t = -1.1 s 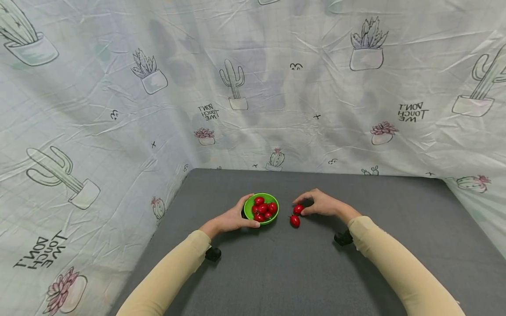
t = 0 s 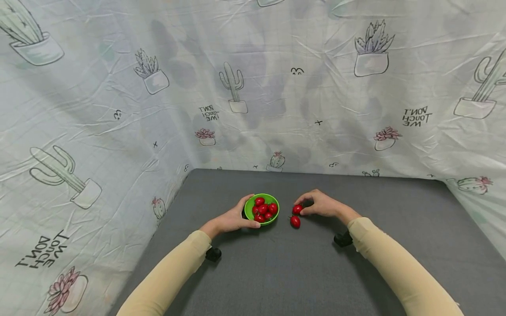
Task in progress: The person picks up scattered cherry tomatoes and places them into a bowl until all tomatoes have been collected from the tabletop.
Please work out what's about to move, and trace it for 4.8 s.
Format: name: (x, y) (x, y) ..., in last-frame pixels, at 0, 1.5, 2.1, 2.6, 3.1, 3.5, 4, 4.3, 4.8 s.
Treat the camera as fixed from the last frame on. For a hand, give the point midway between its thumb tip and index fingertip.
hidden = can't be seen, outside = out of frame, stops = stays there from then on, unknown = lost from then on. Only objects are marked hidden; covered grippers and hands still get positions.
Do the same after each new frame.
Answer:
red cherry tomato: (297, 209) (273, 188) (265, 189) (267, 198) stops
right hand: (295, 211) (271, 190) (263, 191) (263, 192) (267, 191) (274, 189) (284, 191) (288, 196) (291, 203)

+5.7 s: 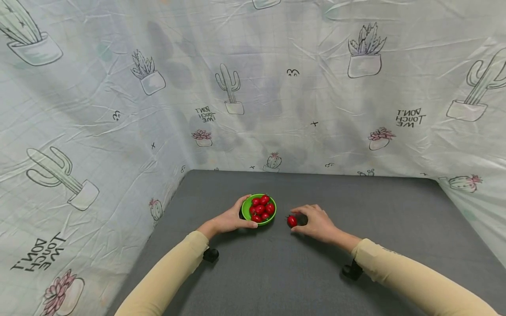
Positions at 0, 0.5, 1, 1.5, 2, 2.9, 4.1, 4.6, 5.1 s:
red cherry tomato: (292, 221) (292, 220) (292, 219) (293, 211) (291, 201) (278, 190) (265, 202) (265, 206) (264, 210)
right hand: (289, 222) (288, 222) (289, 222) (290, 213) (288, 202) (275, 190) (262, 202) (262, 207) (261, 211)

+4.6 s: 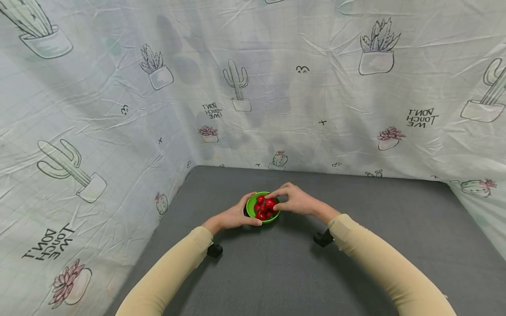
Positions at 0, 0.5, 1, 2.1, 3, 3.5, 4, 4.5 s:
left hand: (256, 207) (256, 207) (256, 207) (245, 196) (230, 194) (228, 199) unknown
right hand: (267, 204) (266, 208) (268, 207) (316, 199) (363, 204) (364, 205) unknown

